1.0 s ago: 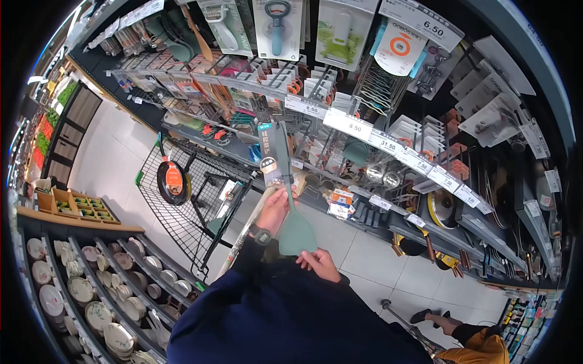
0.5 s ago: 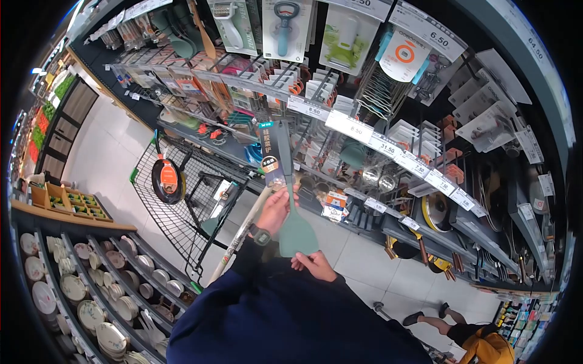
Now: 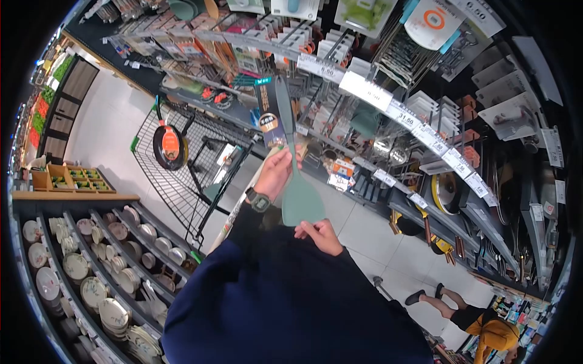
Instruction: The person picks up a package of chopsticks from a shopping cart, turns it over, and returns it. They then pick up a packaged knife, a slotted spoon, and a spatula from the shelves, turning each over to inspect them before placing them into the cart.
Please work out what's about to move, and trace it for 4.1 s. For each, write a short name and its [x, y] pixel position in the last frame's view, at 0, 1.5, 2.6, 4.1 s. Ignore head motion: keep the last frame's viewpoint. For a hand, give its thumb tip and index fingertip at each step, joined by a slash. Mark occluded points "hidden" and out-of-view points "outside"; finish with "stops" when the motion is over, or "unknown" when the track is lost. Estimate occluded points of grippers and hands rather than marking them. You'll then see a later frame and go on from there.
green silicone spatula with card label: [293, 157] [283, 153] [226, 159] [184, 162]
left hand: [289, 153]/[299, 146] [277, 146]/[287, 139] [216, 150]/[224, 139] [183, 167]/[183, 165]
right hand: [303, 222]/[296, 229] [307, 205]/[299, 206] [270, 190]/[265, 208] [247, 149]/[250, 149]

